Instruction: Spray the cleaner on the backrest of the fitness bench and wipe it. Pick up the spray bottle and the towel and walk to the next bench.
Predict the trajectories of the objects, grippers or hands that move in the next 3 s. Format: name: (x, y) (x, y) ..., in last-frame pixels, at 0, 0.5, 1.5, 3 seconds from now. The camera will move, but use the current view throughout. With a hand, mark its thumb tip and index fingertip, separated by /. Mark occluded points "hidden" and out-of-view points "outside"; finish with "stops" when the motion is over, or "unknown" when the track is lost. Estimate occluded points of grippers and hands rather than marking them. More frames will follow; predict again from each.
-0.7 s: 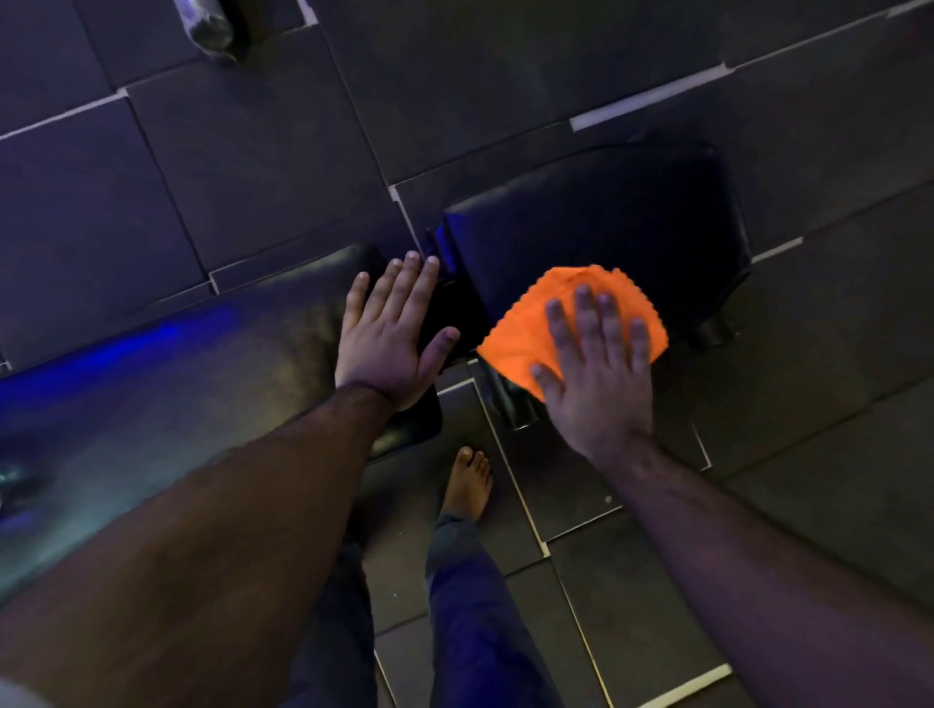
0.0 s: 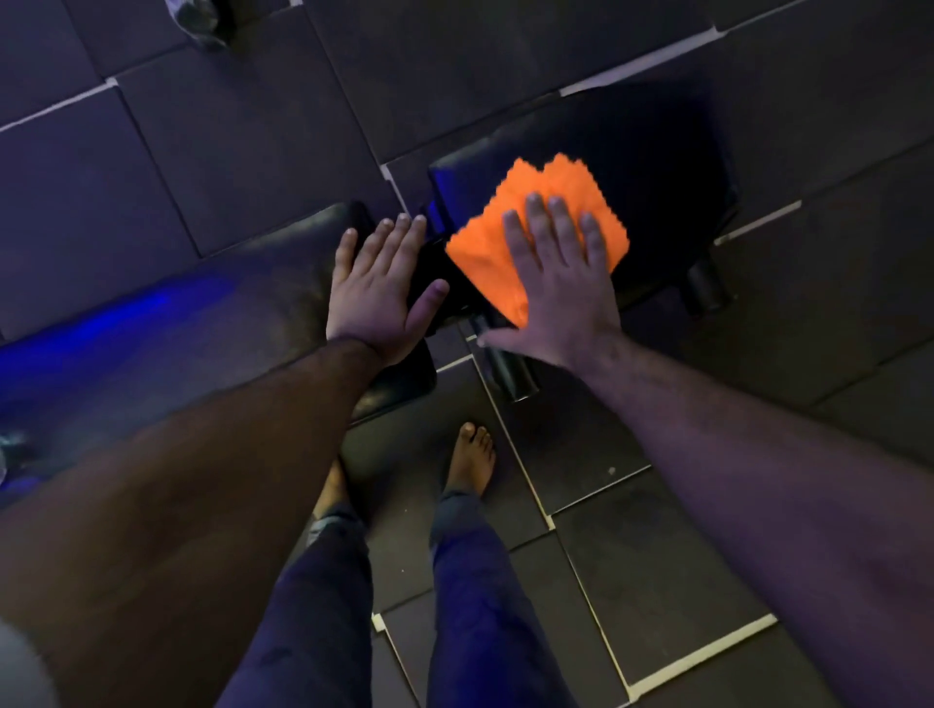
orange cloth towel: (537, 236) (514, 311) outside outside
left hand: (436, 278)/(412, 218) (388, 287)/(378, 240) outside outside
right hand: (485, 337)/(517, 214) (497, 369)/(485, 315) outside outside

